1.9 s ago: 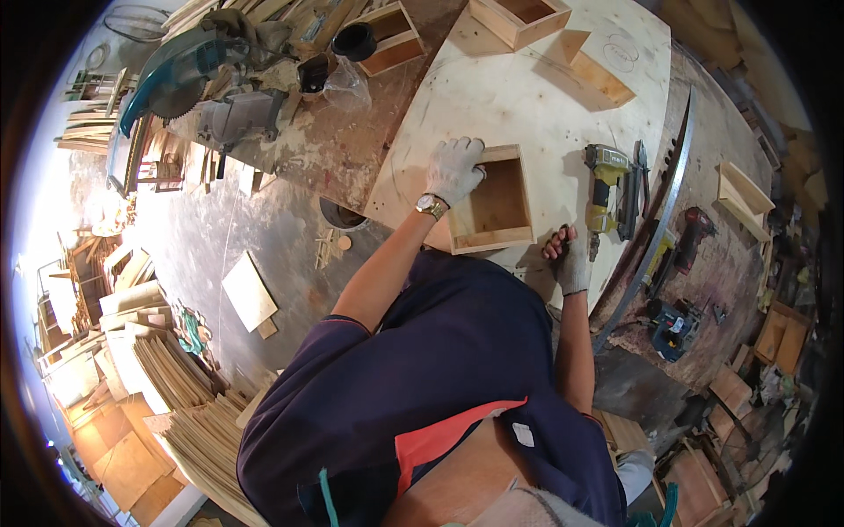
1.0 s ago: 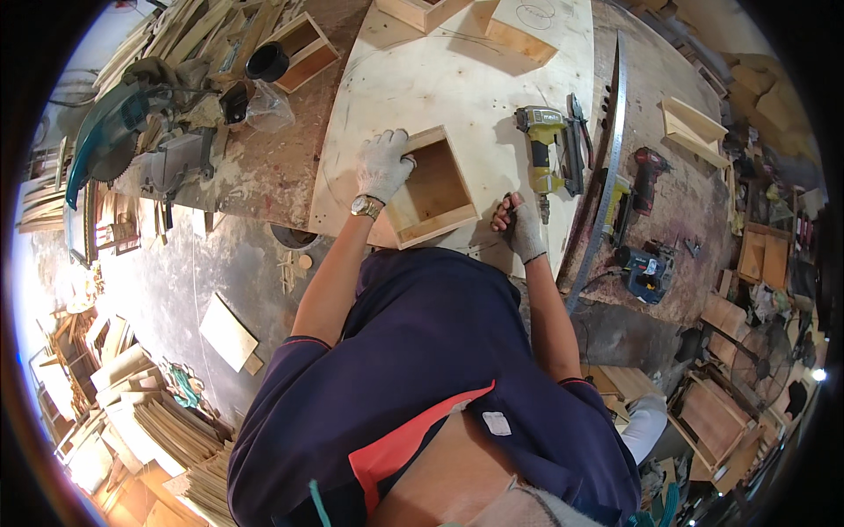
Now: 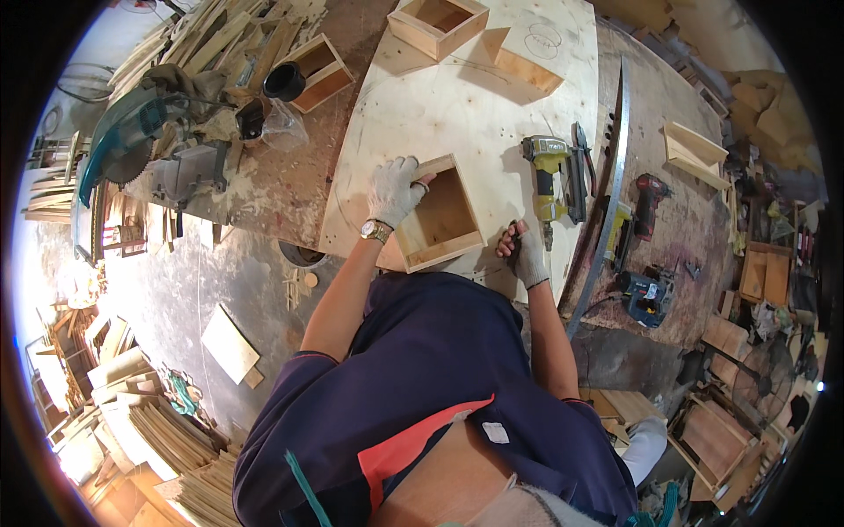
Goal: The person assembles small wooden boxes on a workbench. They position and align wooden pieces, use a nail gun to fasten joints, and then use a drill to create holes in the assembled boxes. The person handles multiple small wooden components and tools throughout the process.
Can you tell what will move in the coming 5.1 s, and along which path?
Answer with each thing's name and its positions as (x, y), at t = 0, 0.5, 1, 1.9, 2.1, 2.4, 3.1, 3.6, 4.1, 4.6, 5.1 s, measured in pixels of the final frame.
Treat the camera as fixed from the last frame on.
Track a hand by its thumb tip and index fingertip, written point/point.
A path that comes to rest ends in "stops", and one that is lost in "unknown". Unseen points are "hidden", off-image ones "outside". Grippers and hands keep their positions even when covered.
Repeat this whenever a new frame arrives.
small wooden box with a drawn circle: (434, 213) (435, 214) (433, 213) (442, 154) (447, 152) (449, 151) (454, 149) (453, 149) (439, 152) (455, 151) (454, 154)
yellow pneumatic nail gun: (551, 177) (551, 177) (551, 177) (553, 170) (555, 164) (558, 180) (523, 179) (500, 181) (470, 187) (565, 151) (543, 160)
left hand: (432, 176)/(412, 174) (431, 177)/(410, 174) (428, 179)/(409, 173) (450, 193)/(443, 163) (442, 131)/(429, 114) (437, 121)/(421, 127) (440, 118)/(427, 124) (444, 117)/(430, 124) (427, 109)/(429, 107) (422, 113)/(425, 107) (462, 157)/(446, 117)
right hand: (521, 217)/(511, 232) (522, 217)/(511, 232) (520, 217)/(510, 231) (529, 194)/(539, 194) (536, 180)/(565, 163) (551, 180)/(560, 165) (533, 187)/(540, 156) (512, 191)/(519, 161) (479, 197)/(487, 170) (567, 171)/(584, 136) (502, 238)/(508, 237)

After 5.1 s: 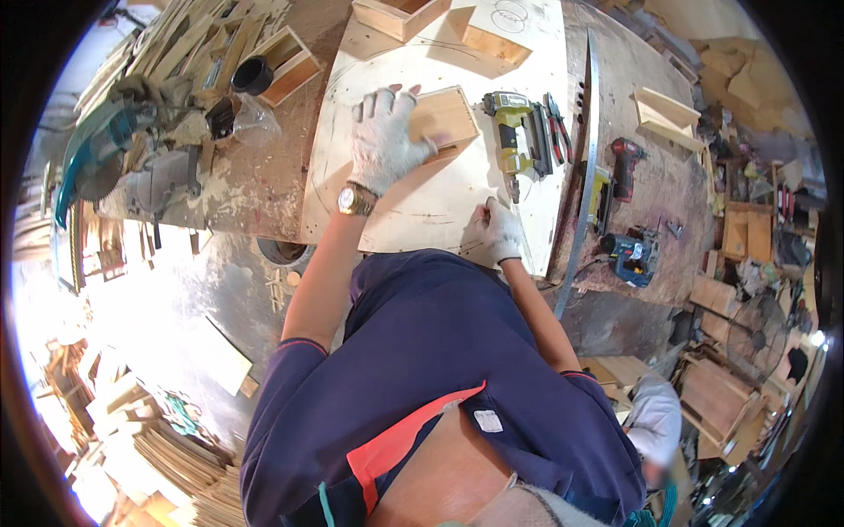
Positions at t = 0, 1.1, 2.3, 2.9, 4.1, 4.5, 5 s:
small wooden box with a drawn circle: (427, 129) (423, 194) (420, 189) (455, 201) (435, 195) (418, 159) (423, 164)
left hand: (435, 131)/(416, 93) (397, 173)/(378, 162) (460, 207)/(428, 188) (399, 165)/(406, 158) (430, 149)/(431, 136) (378, 161)/(368, 153) (398, 217)/(385, 208)
right hand: (482, 211)/(488, 209) (477, 209)/(483, 212) (475, 212)/(480, 211) (537, 180)/(495, 168) (444, 267)/(449, 263) (482, 183)/(471, 181) (454, 190)/(471, 173)

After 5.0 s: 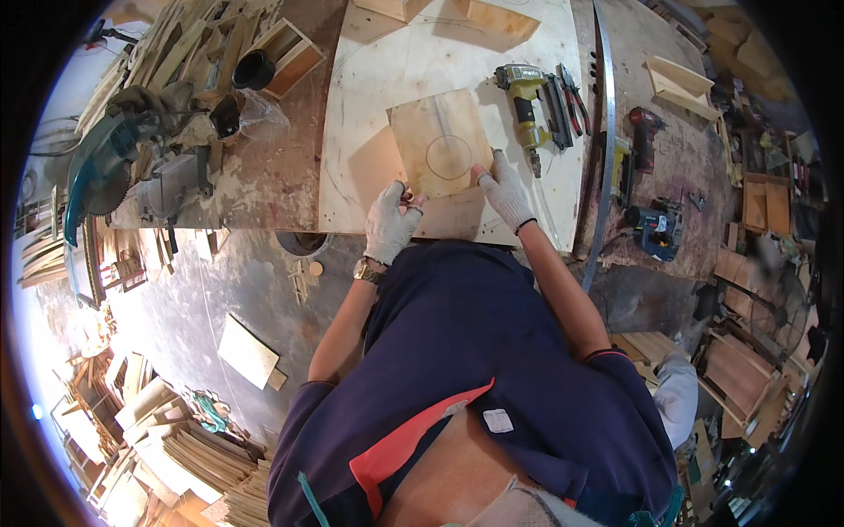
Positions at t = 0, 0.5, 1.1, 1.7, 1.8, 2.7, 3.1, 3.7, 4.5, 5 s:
small wooden box with a drawn circle: (440, 144) (449, 177) (451, 170) (439, 173) (440, 176) (452, 176) (454, 175) (453, 178) stops
left hand: (419, 199)/(405, 191) (419, 162)/(406, 146) (428, 133)/(418, 129) (420, 128)/(404, 133) (426, 127)/(409, 133) (440, 125)/(429, 122) (445, 124)/(434, 122) (444, 131)/(436, 120) (441, 129)/(432, 123) (439, 138)/(430, 137)
right hand: (475, 169)/(491, 151) (482, 178)/(507, 144) (440, 170)/(444, 151) (433, 174)/(436, 152) (437, 170)/(441, 148) (463, 172)/(461, 185) (479, 215)/(478, 212) (454, 184)/(460, 143) (463, 179)/(460, 148) (575, 130)/(591, 119)

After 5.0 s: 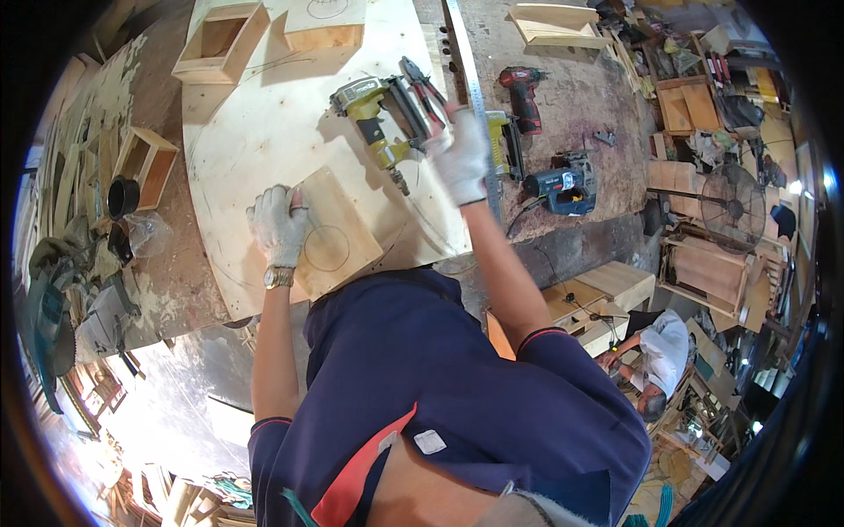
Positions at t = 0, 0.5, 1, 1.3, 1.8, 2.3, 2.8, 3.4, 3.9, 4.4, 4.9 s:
small wooden box with a drawn circle: (326, 233) (319, 239) (337, 229) (339, 229) (344, 225) (345, 227) (345, 228) stops
red and black cordless drill: (522, 95) (526, 96) (474, 227) (430, 272) (422, 268) (425, 265) (419, 270) (437, 266) (417, 273) (391, 279) (377, 276)
left hand: (297, 195)/(289, 197) (305, 200)/(289, 200) (316, 180)/(299, 185) (341, 192)/(306, 184) stops
right hand: (432, 129)/(446, 110) (517, 100)/(530, 101) (464, 258)/(461, 237) (432, 308)/(434, 271) (426, 304)/(430, 267) (429, 300)/(436, 267) (431, 297)/(434, 274) (446, 281)/(458, 270) (425, 287)/(442, 273) (405, 290)/(414, 266) (396, 292)/(411, 272)

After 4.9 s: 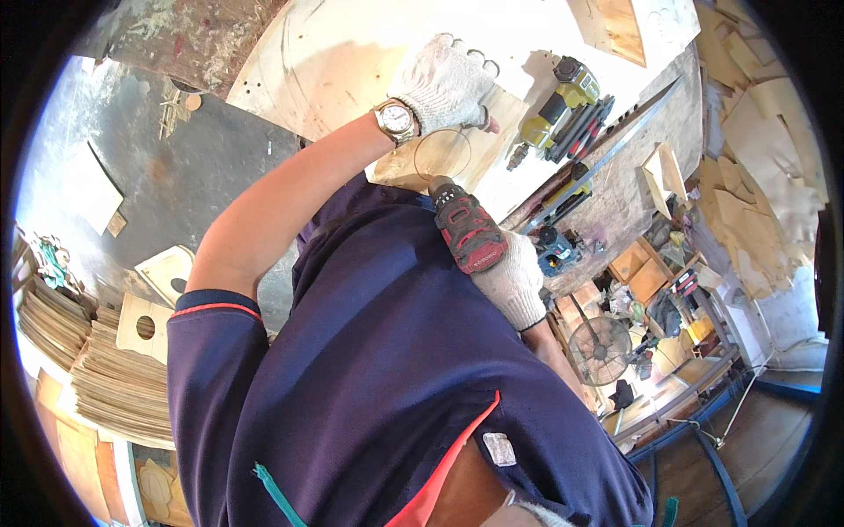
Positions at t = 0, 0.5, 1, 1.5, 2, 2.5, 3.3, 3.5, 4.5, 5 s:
small wooden box with a drawn circle: (448, 140) (445, 139) (432, 124) (411, 112) (403, 111) (398, 100) (425, 114) (435, 120) (459, 123) (459, 129)
red and black cordless drill: (468, 229) (494, 260) (573, 260) (598, 198) (605, 192) stops
blue and black jigsaw: (555, 250) (555, 250) (555, 250) (555, 250) (555, 250) (552, 240) (519, 345) (526, 335) (461, 291) (457, 254)
left hand: (492, 127)/(477, 76) (491, 128)/(473, 79) (474, 101)/(450, 63) (450, 60)/(444, 36) (435, 51)/(434, 33) (444, 43)/(430, 24) (471, 62)/(469, 32) (460, 59)/(447, 10) (493, 114)/(472, 48) (491, 119)/(475, 47)
right hand: (460, 249)/(475, 239) (481, 280)/(493, 247) (547, 260)/(558, 259) (585, 194)/(591, 201) (564, 250)/(553, 259) (550, 260)/(547, 247) (512, 341)/(516, 335) (504, 341)/(522, 329) (501, 295)/(518, 256) (507, 263)/(510, 230)

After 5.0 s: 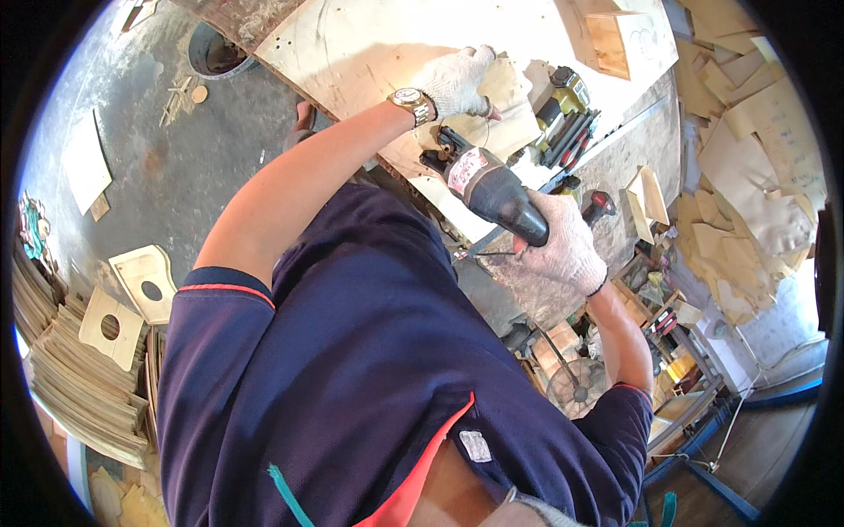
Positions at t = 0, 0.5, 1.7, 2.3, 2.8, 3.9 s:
blue and black jigsaw: (487, 188) (493, 185) (511, 146) (514, 142) (520, 137) (532, 116)
right hand: (519, 241)/(521, 210) (518, 241)/(516, 208) (508, 248)/(512, 213) (502, 250)/(499, 218) (485, 249)/(495, 220) (472, 248)/(479, 221)

